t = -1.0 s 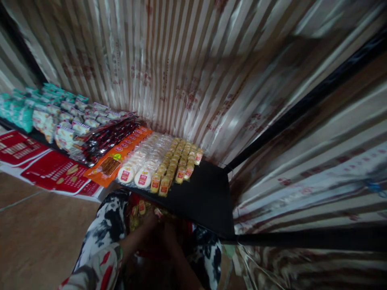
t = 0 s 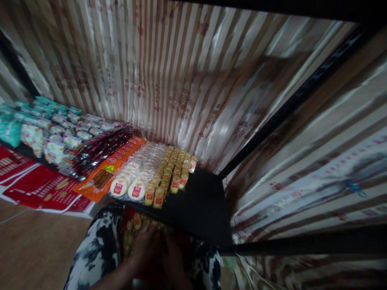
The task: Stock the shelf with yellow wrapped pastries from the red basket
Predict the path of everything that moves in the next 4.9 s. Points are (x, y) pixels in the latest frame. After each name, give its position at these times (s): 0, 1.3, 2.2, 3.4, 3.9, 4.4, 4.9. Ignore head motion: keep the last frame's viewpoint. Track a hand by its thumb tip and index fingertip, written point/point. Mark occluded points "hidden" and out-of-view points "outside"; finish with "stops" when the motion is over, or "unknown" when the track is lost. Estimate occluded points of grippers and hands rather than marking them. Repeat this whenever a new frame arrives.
yellow wrapped pastry: hidden (195, 177) (192, 171) stops
left hand: (155, 236)/(160, 236) (200, 187)/(197, 180) (199, 181)/(198, 177) (192, 224)/(193, 211) (151, 251)/(155, 245) unknown
right hand: (164, 246)/(160, 234) (198, 181)/(197, 178) (196, 172)/(196, 171) (191, 210)/(188, 203) (163, 252)/(158, 242) (160, 252)/(156, 239) (160, 255)/(158, 239)

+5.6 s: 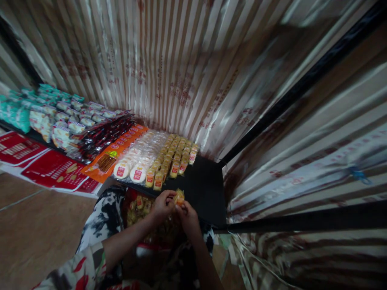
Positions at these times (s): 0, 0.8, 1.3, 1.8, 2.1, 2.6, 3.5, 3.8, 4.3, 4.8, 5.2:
yellow wrapped pastry: (180, 198) (197, 165) (192, 160) stops
yellow wrapped pastry: hidden hidden hidden hidden hidden hidden hidden hidden (154, 211) (160, 211) (167, 206)
left hand: (172, 202)/(176, 195) (197, 177)/(196, 170) unknown
right hand: (177, 205)/(176, 203) (196, 170)/(196, 167) (193, 168)/(195, 164) (191, 172)/(188, 166) (193, 173)/(192, 167) (171, 215)/(168, 206) unknown

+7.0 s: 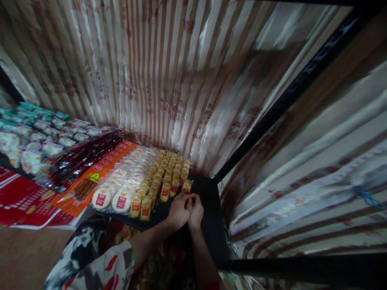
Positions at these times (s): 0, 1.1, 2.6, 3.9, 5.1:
yellow wrapped pastry: hidden hidden hidden (150, 249) (183, 211)
left hand: (189, 202)/(192, 197) (184, 213)/(186, 202) unknown
right hand: (190, 199)/(189, 197) (184, 204)/(186, 194) unknown

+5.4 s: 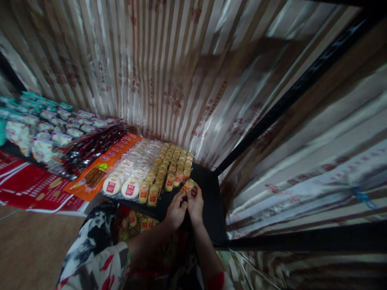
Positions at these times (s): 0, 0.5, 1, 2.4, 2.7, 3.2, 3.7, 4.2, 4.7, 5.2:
yellow wrapped pastry: hidden hidden hidden hidden hidden hidden (155, 226) (166, 224) (169, 215) (181, 203)
left hand: (184, 204)/(187, 193) (184, 197)/(183, 187) (183, 195)/(184, 186) (137, 239)/(141, 235) (132, 238)/(134, 233) (133, 239)/(145, 224) (145, 235)/(158, 216) (159, 225)/(164, 213) (168, 213)/(169, 206) (177, 205)/(178, 190)
right hand: (189, 190)/(193, 183) (186, 185)/(192, 177) (186, 186)/(189, 178) (146, 243)/(142, 236) unknown

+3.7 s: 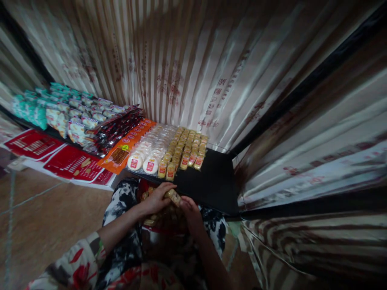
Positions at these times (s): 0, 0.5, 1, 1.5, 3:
yellow wrapped pastry: (174, 197) (184, 196) (187, 189) (197, 180) (201, 161)
left hand: (167, 201)/(177, 188) (179, 194)/(183, 186) (187, 186)/(186, 181) (194, 180)/(195, 168) (187, 182)/(192, 176)
right hand: (181, 201)/(179, 198) (191, 199)/(185, 195) (196, 195)/(195, 189) (198, 184)/(199, 180) (196, 170)/(198, 167)

